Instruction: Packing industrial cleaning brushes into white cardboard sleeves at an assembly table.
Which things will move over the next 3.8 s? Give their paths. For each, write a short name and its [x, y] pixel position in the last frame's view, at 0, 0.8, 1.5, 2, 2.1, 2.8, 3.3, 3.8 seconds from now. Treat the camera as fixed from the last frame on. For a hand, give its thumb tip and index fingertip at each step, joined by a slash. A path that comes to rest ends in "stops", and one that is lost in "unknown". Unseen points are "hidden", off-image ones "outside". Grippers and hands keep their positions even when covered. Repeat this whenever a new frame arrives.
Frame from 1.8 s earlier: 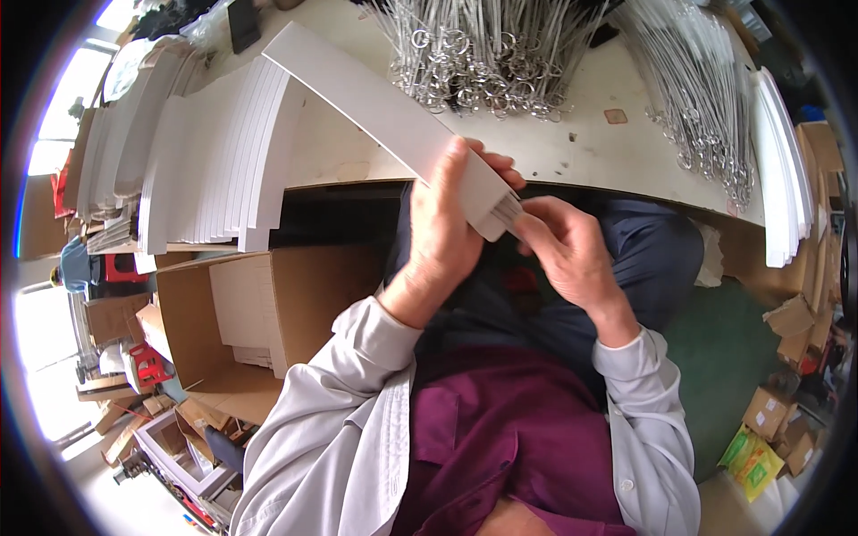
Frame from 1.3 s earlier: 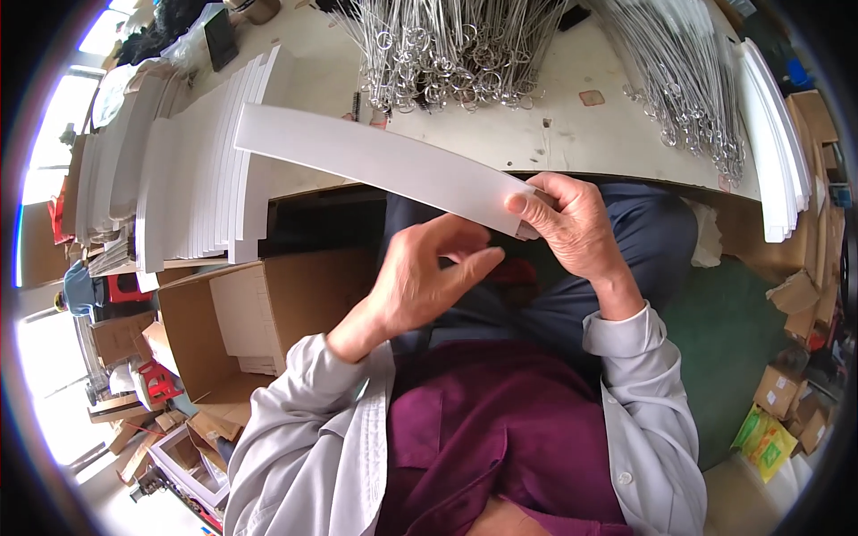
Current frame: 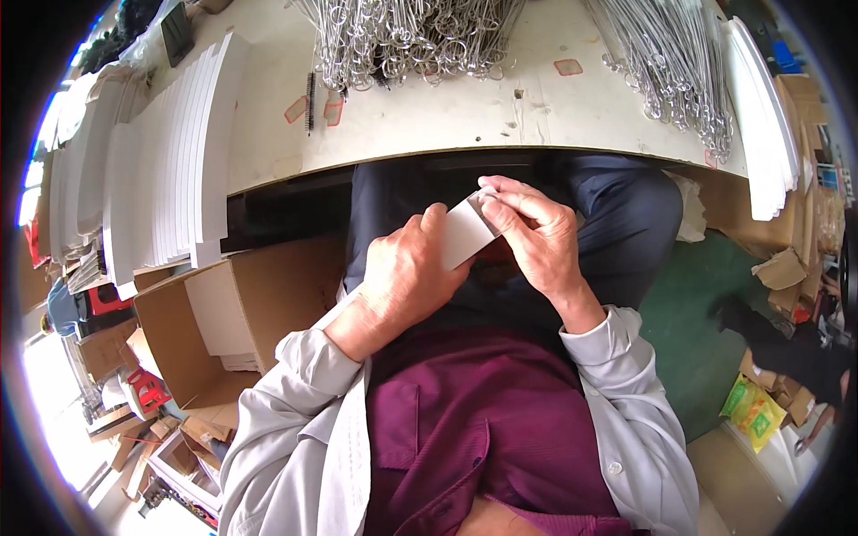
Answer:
long white cardboard sleeve: [402, 272] [413, 267] [414, 268] [414, 268] [414, 268] [416, 268] [415, 270] [424, 264]
left hand: [466, 260]/[440, 216] [470, 257]/[441, 225] [469, 254]/[442, 219] [468, 252]/[443, 212] [468, 252]/[445, 212] [470, 256]/[446, 222] [473, 257]/[444, 224] [480, 260]/[456, 198]

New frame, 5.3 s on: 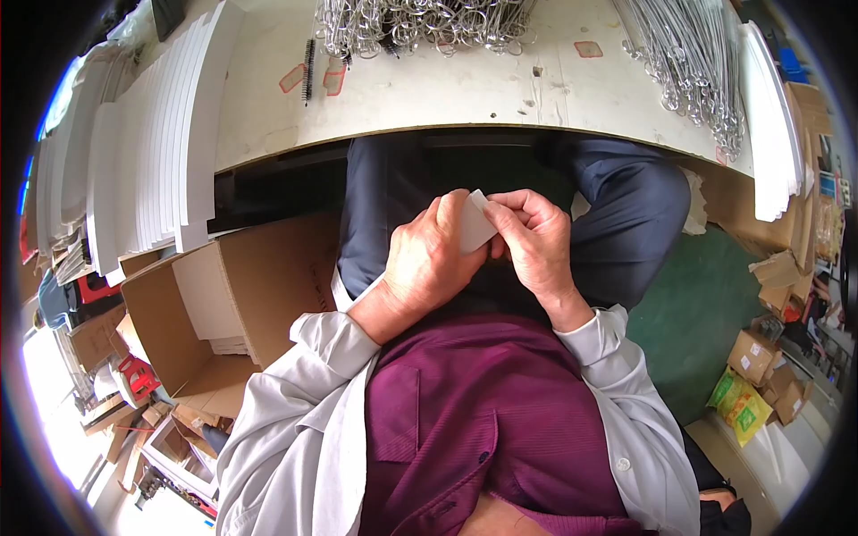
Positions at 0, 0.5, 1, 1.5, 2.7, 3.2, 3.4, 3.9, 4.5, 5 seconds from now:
long white cardboard sleeve: [421, 259] [421, 260] [422, 254] [407, 257] [105, 167] hidden hidden hidden hidden hidden
long white cardboard sleeve: hidden hidden hidden hidden hidden hidden hidden [761, 120] [762, 126] [733, 67]
left hand: [484, 239]/[466, 194] [476, 238]/[464, 198] [478, 238]/[457, 194] [470, 229]/[451, 191] [112, 171]/[101, 173] [187, 154]/[170, 134] [280, 103]/[266, 84] [294, 85]/[286, 75] [300, 86]/[292, 77] [319, 99]/[318, 78]
right hand: [487, 205]/[484, 207] [494, 201]/[491, 211] [472, 226]/[477, 193] [465, 225]/[465, 189] [472, 102]/[471, 97] [456, 109]/[456, 104] [580, 102]/[583, 96] [745, 181]/[769, 168] [756, 187]/[775, 175] [733, 154]/[740, 131]

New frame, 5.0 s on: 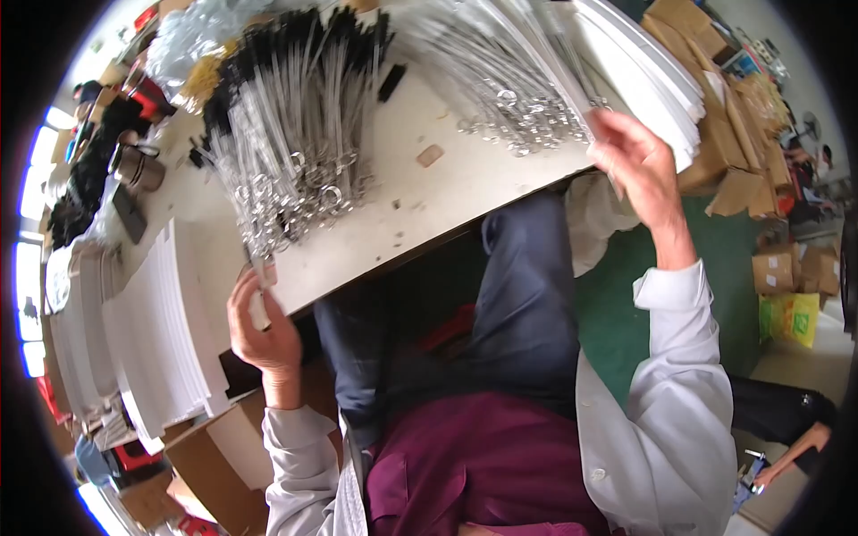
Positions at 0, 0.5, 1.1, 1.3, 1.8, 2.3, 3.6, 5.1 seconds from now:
long white cardboard sleeve: [555, 67] [333, 231] [343, 294] [317, 292] [314, 312] [323, 313] [356, 294] [360, 254]
left hand: [263, 289]/[255, 276] [385, 295]/[386, 245] [382, 312]/[378, 246] [362, 300]/[351, 238] [361, 306]/[357, 256] [376, 304]/[375, 257] [381, 305]/[366, 257] [353, 286]/[331, 246]
right hand: [596, 149]/[596, 119] [450, 271]/[416, 267] [431, 301]/[397, 261] [433, 279]/[419, 234] [412, 294]/[420, 262] [422, 283]/[418, 275] [434, 288]/[409, 233] [419, 251]/[392, 211]

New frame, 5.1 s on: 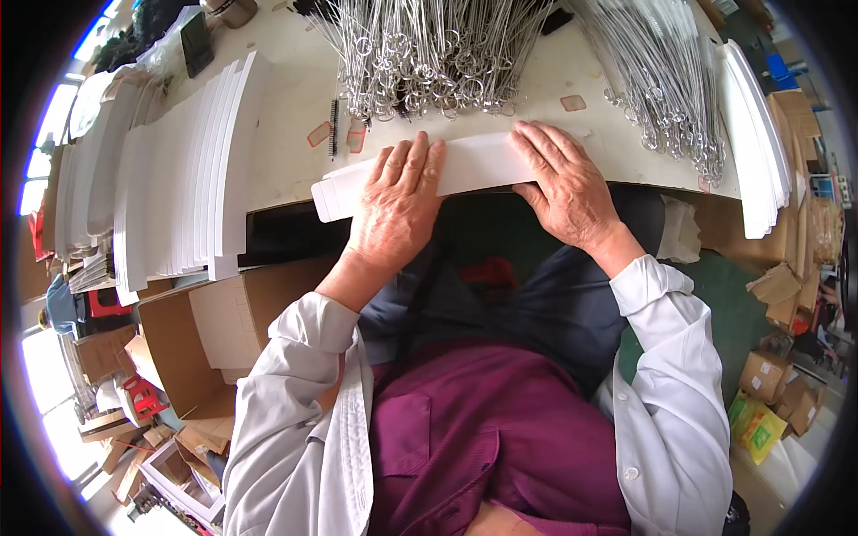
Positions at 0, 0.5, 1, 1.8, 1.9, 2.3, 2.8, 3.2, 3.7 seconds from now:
long white cardboard sleeve: [459, 163] [457, 167] [458, 174] [409, 263] [410, 264] [406, 287] [418, 297] [419, 300] [418, 305]
left hand: [436, 193]/[436, 142] [390, 200]/[399, 148] [337, 214]/[346, 168] [458, 269]/[432, 232] [457, 271]/[432, 233] [470, 282]/[460, 227] [470, 284]/[468, 243] [479, 285]/[463, 253] [478, 288]/[453, 236]
right hand: [519, 186]/[515, 136] [487, 182]/[478, 135] [557, 180]/[558, 131] [510, 241]/[528, 201] [501, 243]/[517, 208] [481, 257]/[477, 262] [475, 271]/[475, 258] [475, 272]/[475, 245] [471, 266]/[467, 259]

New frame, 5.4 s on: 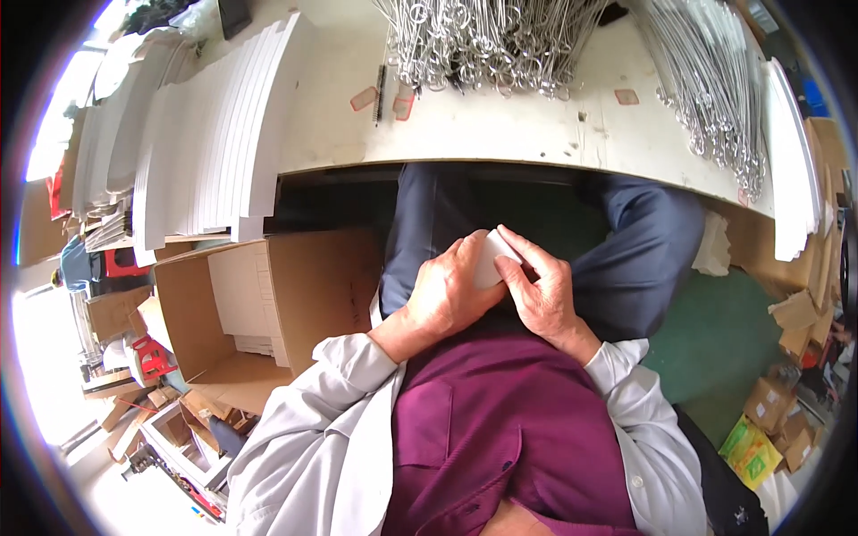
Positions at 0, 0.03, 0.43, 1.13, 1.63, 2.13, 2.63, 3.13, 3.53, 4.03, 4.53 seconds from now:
long white cardboard sleeve: [445, 284] [444, 279] [328, 207] [308, 116] stops
bunch of black-bristled wire brushes: hidden hidden hidden hidden hidden [390, 17] outside outside [283, 21] [129, 39] [628, 46]
left hand: [499, 275]/[480, 232] [497, 275]/[477, 228] [367, 161]/[327, 131] [394, 77]/[386, 75] [399, 84]/[395, 82] [413, 82]/[400, 91] [409, 60]/[402, 65] [337, 75]/[344, 83] [169, 120]/[182, 140] unknown
right hand: [499, 257]/[502, 223] [501, 252]/[505, 219] [572, 156]/[576, 142] [587, 132]/[588, 125] [586, 132]/[587, 125] [585, 133]/[585, 125] [528, 89]/[526, 70] [442, 28]/[436, 1] [444, 24]/[443, 1] [441, 37]/[439, 17] [641, 53]/[571, 24]

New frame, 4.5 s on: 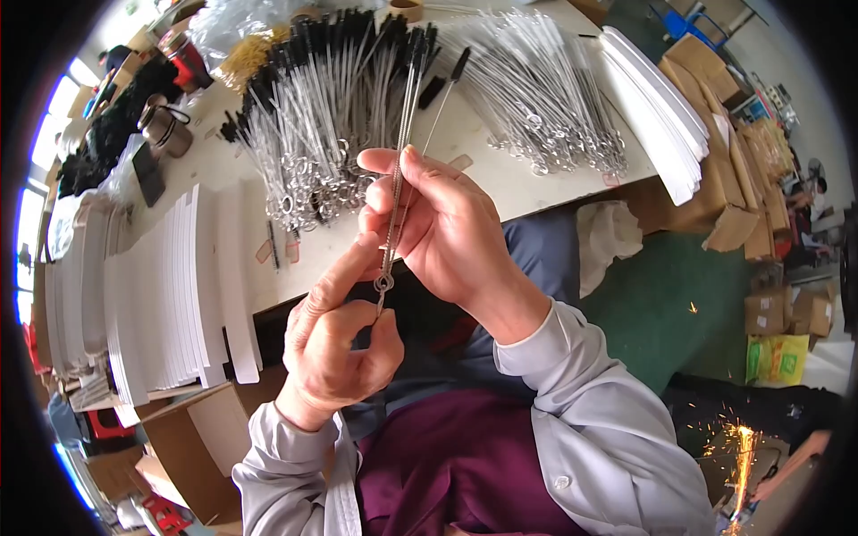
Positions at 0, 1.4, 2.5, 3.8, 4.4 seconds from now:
bunch of black-bristled wire brushes: [402, 154] [567, 151] [576, 122] [547, 139] [543, 126]
bunch of white-bristled wire brushes: hidden [503, 114] [493, 127] [495, 124] [477, 166]
left hand: [384, 304]/[368, 310] [534, 168]/[532, 173] [524, 200]/[519, 205] [513, 166]/[511, 169] [495, 199]/[506, 219]
right hand: [421, 147]/[362, 158] [561, 167]/[544, 182] [571, 136]/[561, 147] [537, 170]/[544, 184] [536, 132]/[522, 149]

